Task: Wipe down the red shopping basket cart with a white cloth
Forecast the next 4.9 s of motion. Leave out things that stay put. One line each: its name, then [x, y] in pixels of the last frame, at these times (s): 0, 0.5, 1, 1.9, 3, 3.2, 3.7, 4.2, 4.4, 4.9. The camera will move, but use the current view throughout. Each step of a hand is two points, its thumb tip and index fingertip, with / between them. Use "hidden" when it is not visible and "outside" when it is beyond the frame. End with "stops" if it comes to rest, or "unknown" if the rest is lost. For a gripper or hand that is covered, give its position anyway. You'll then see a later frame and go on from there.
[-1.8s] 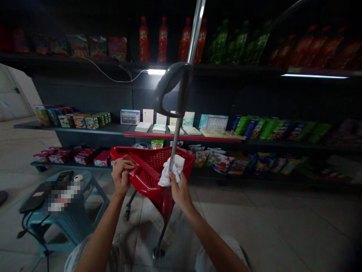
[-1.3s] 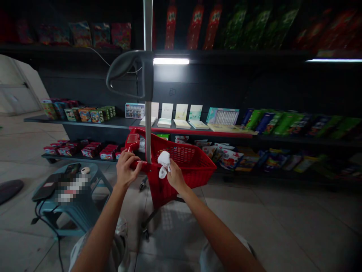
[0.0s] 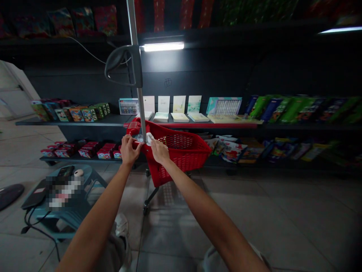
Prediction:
red shopping cart: [173, 153] [170, 152] [167, 152] [153, 153] [155, 155] [155, 154] [154, 153] [159, 151] stops
white cloth: [150, 139] [181, 150] [185, 152] [177, 152] [187, 155] [190, 156] [182, 161] [143, 157] [140, 167] [141, 185]
left hand: [142, 144]/[137, 142] [143, 143]/[137, 142] [143, 150]/[132, 145] [136, 160]/[128, 153] [137, 159]/[132, 152] [137, 158]/[131, 151] [136, 157]/[129, 151] [138, 159]/[136, 155] [131, 157]/[135, 156] [141, 166]/[133, 158]
right hand: [152, 143]/[150, 141] [185, 150]/[182, 146] [190, 154]/[187, 148] [178, 152]/[177, 148] [188, 157]/[188, 152] [192, 158]/[193, 153] [180, 160]/[186, 161] [143, 161]/[145, 155] [140, 173]/[136, 169] [142, 186]/[139, 185]

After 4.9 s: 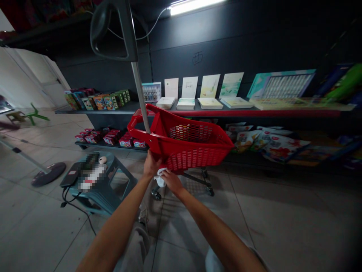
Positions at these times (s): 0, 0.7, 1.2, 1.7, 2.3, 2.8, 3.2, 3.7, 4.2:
red shopping cart: [182, 144] [180, 144] [179, 141] [179, 142] [176, 144] [174, 146] [171, 147] stops
white cloth: [161, 178] [232, 156] [226, 157] [222, 157] [215, 143] [224, 150] [217, 159] [214, 161] [208, 170]
left hand: [162, 158]/[153, 149] [165, 158]/[154, 148] [167, 156]/[155, 148] [164, 156]/[154, 149] [160, 156]/[151, 149] [156, 157]/[146, 151] [151, 156]/[138, 155] [175, 157]/[157, 155] [174, 153]/[151, 152]
right hand: [162, 179]/[159, 178] [229, 159]/[232, 155] unknown

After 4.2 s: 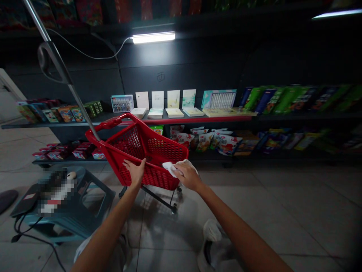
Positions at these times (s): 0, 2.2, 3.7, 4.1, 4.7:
red shopping cart: [143, 155] [147, 156] [150, 161] [155, 167] [162, 168]
white cloth: [171, 168] hidden [182, 160] [179, 160] [178, 158]

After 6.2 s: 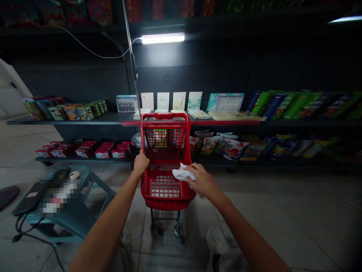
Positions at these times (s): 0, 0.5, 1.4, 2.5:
white cloth: [183, 174] [173, 144] [159, 125] [155, 152]
right hand: [189, 177]/[183, 171] [178, 147]/[173, 143] [162, 129]/[159, 125] [158, 151]/[155, 150]

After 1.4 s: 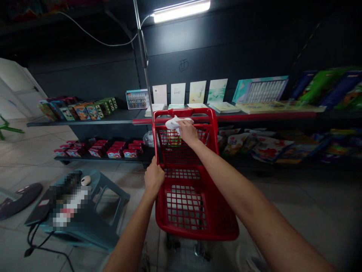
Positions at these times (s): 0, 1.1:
white cloth: [176, 123] [172, 156]
right hand: [181, 128]/[176, 123] [175, 154]/[172, 153]

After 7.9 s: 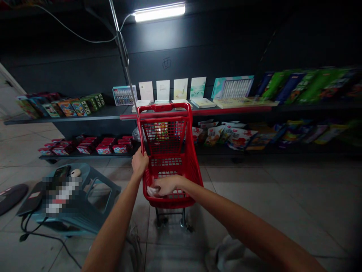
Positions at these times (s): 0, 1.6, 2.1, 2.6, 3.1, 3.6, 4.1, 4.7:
red shopping cart: [169, 159] [166, 155] [172, 154] [173, 151] [171, 153] [169, 152] [170, 153] [175, 154]
white cloth: [153, 190] [176, 175] [179, 176] [173, 179] [167, 183] [178, 180] [175, 181] [176, 182]
right hand: [160, 194]/[157, 195] [182, 174]/[182, 174] [184, 175]/[185, 176] [180, 177]/[186, 177] [172, 186]/[164, 185] [180, 179]/[179, 184] [175, 181]/[180, 184] [175, 183]/[177, 182]

